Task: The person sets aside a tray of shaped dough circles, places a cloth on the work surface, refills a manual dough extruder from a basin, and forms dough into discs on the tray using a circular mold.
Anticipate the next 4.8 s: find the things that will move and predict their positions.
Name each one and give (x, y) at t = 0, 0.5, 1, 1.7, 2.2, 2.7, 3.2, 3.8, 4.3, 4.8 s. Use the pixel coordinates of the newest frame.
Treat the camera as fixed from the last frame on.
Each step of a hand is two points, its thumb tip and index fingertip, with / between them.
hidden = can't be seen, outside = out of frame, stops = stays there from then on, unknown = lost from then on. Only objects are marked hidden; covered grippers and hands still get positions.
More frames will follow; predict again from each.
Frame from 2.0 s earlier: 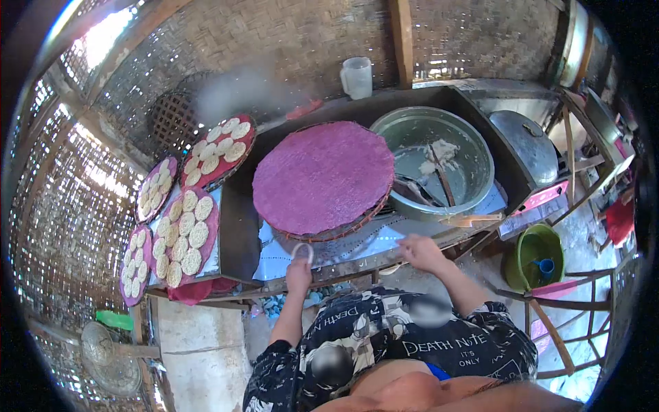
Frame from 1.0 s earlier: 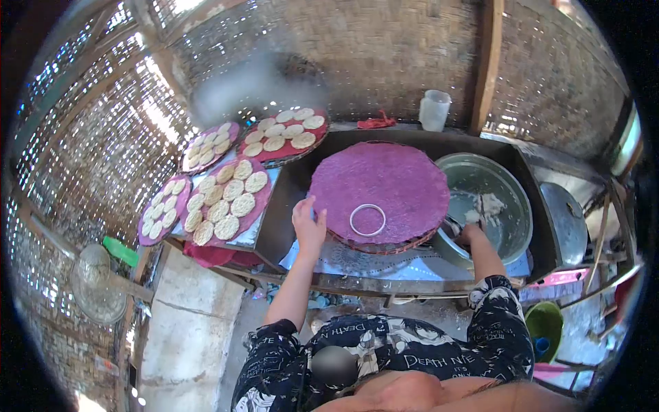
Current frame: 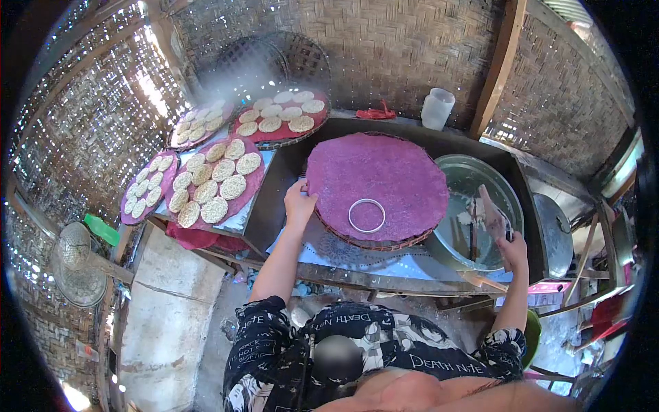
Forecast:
extruder barrel with dark tapered handles: (492, 224) (490, 210) (415, 194) (361, 197) (346, 197) (363, 194) (377, 187) (381, 183) (482, 215) (478, 197)
wooden plunger with white piston: (496, 218) (500, 200) (433, 196) (374, 186) (357, 187) (372, 183) (390, 180) (398, 181) (511, 225) (552, 180)
left hand: (314, 195)/(304, 180) (359, 223)/(360, 219) (344, 226)/(346, 221) (313, 137)/(342, 132) (301, 133)/(325, 137) (319, 130)/(340, 140) (364, 180)/(376, 191) (383, 200)/(381, 182) (465, 230)/(466, 221) (486, 206)/(485, 184)
right hand: (500, 240)/(511, 236) (502, 230)/(502, 225) (448, 234)/(444, 217) (401, 196)/(395, 227) (380, 201)/(382, 227) (397, 204)/(401, 221) (407, 207)/(400, 219) (420, 209)/(406, 216) (494, 222)/(502, 203) (566, 180)/(574, 175)

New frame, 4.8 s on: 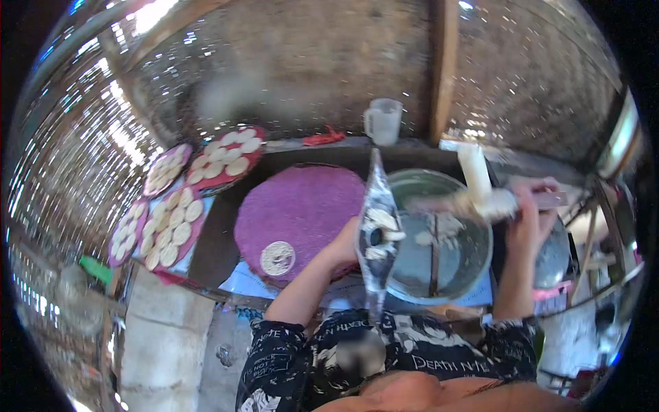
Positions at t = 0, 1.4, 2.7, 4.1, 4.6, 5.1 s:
extruder barrel with dark tapered handles: (378, 235) (330, 249) (329, 250) (319, 245) stops
wooden plunger with white piston: (484, 201) (381, 247) (374, 259) (367, 252) stops
wooden spatula: (435, 257) (454, 241) (430, 227) (417, 244) (417, 246) (404, 242)
left hand: (391, 245)/(395, 215) (357, 254)/(356, 240) (350, 249)/(353, 241) (339, 244)/(341, 237) (343, 245)/(343, 238) (344, 246)/(339, 242)
right hand: (517, 192)/(533, 181) (452, 251)/(455, 251) (443, 242)/(444, 240) (423, 241)/(421, 247) (434, 252)/(441, 253) (411, 249)/(414, 256)

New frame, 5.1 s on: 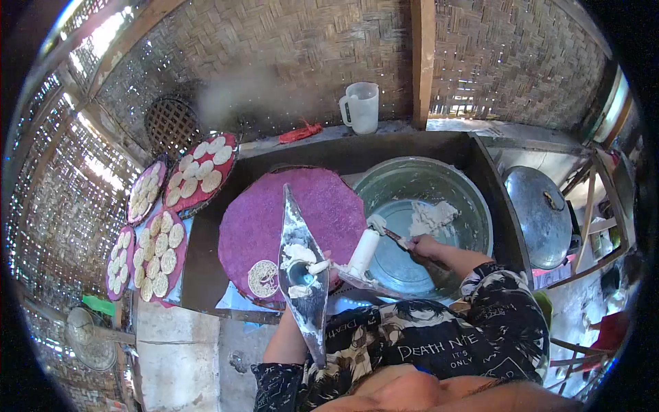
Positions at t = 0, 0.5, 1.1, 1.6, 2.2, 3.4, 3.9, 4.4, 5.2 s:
extruder barrel with dark tapered handles: (303, 272) (303, 263) (388, 231) (384, 222) (385, 213) (382, 203) (387, 201) (374, 194) (385, 201)
wooden plunger with white piston: (357, 271) (353, 267) (405, 255) (401, 260) (405, 245) (401, 247) (408, 247) (398, 240) (402, 244)
wooden spatula: (397, 238) (398, 226) (454, 214) (473, 192) (445, 173) (445, 174) (445, 148) (451, 157) (444, 158)
left hand: (328, 266)/(323, 261) (320, 257)/(324, 254) (385, 219)/(383, 207) (391, 220)/(383, 202) (384, 206)/(380, 196) (389, 206)/(383, 189) (379, 185)/(393, 183) (363, 182)/(380, 177) (382, 186)/(388, 183)
right hand: (406, 244)/(410, 250) (410, 232)/(411, 237) (478, 217)/(469, 219) (431, 224)/(421, 216) (465, 178)/(467, 165) (466, 180)/(466, 167) (436, 175)/(437, 166) (473, 161)/(473, 148) (460, 160)/(468, 152)

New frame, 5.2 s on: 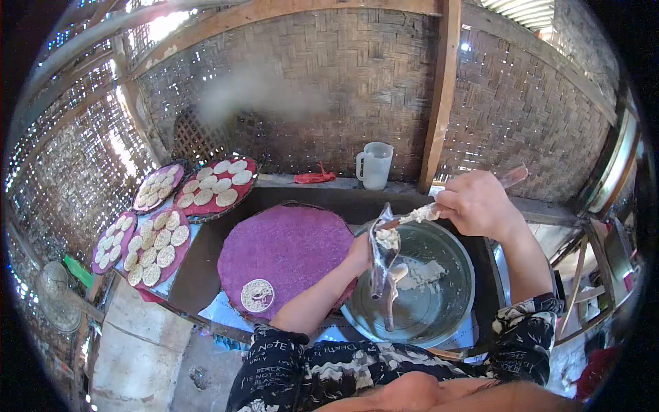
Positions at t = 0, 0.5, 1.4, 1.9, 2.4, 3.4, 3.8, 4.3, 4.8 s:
extruder barrel with dark tapered handles: (383, 247) (376, 245) (371, 235) (378, 231) (385, 237) (376, 235) (335, 211) (347, 235) (307, 214)
wooden plunger with white piston: (391, 287) (383, 289) (385, 277) (396, 265) (399, 271) (392, 278) (364, 273) (350, 301) (357, 267)
wooden spatula: (438, 208) (437, 220) (437, 196) (420, 233) (422, 235) (431, 242) (419, 249) (382, 282) (394, 300)
left hand: (382, 234)/(388, 233) (380, 237)/(381, 234) (372, 230)/(372, 223) (365, 215)/(374, 212) (376, 223)/(381, 223) (384, 236)/(387, 224) (346, 229)/(352, 224) (339, 256)/(343, 257) (317, 232)/(320, 228)
right hand: (450, 211)/(457, 205) (448, 225)/(451, 218) (452, 215)/(451, 205) (425, 245)/(429, 236) (427, 242)/(430, 236) (437, 254)/(438, 248) (431, 257)/(430, 251) (404, 280)/(402, 270) (417, 301)/(413, 295)

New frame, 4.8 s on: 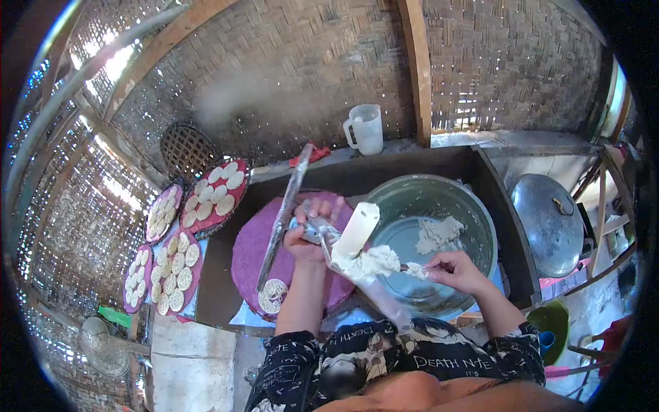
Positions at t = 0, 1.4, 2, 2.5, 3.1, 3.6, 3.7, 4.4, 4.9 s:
extruder barrel with dark tapered handles: (285, 214) (210, 248) (183, 307) (170, 308) (167, 292) (172, 280) (191, 280) (221, 280) (209, 287)
wooden plunger with white piston: (352, 257) (292, 279) (263, 321) (221, 320) (200, 319) (215, 306) (224, 289) (201, 283) (237, 267)
wooden spatula: (414, 269) (429, 267) stops
left hand: (301, 231)/(303, 224) (234, 266)/(229, 255) (217, 320)/(205, 312) (195, 311)/(185, 305) (184, 304)/(178, 293) (187, 296)/(179, 272) (204, 290)/(185, 255) (235, 294)/(227, 274) (191, 299)/(183, 254)
right hand: (428, 278)/(425, 271) (397, 266)/(371, 257) (298, 311)/(289, 317) (373, 254)/(369, 247) (429, 210)/(434, 198) (238, 283)/(220, 293) (233, 277)/(215, 285) (222, 319)/(196, 290) (250, 305)/(265, 299)

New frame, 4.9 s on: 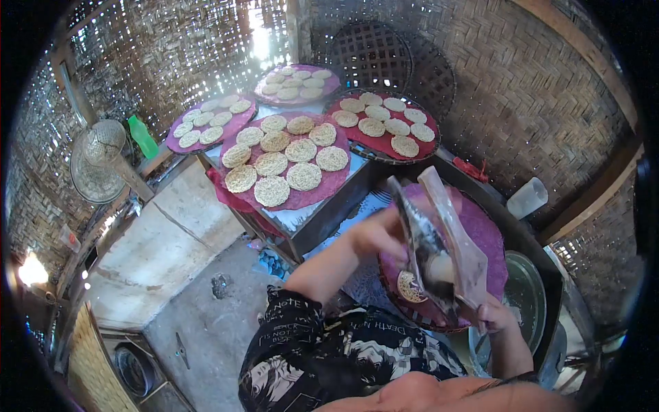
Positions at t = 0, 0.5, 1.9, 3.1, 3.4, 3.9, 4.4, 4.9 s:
extruder barrel with dark tapered handles: (425, 250) (444, 254) (428, 272) (360, 240) (365, 241) (367, 240) (362, 243) (363, 244)
wooden plunger with white piston: (463, 252) (476, 248) (451, 275) (331, 231) (334, 232) (336, 231) (334, 236) (335, 240)
left hand: (413, 256)/(442, 194) (406, 160)/(435, 171) (398, 185)/(411, 208) (379, 234)/(380, 212) (381, 239)/(381, 217) (385, 247)/(381, 227) (373, 255)/(386, 223) (374, 241)/(365, 224)
right hand: (482, 311)/(451, 297) (498, 277)/(474, 283) (470, 303)/(454, 310) (419, 311)/(441, 274) (422, 309)/(441, 274) (439, 281)/(443, 282) stops

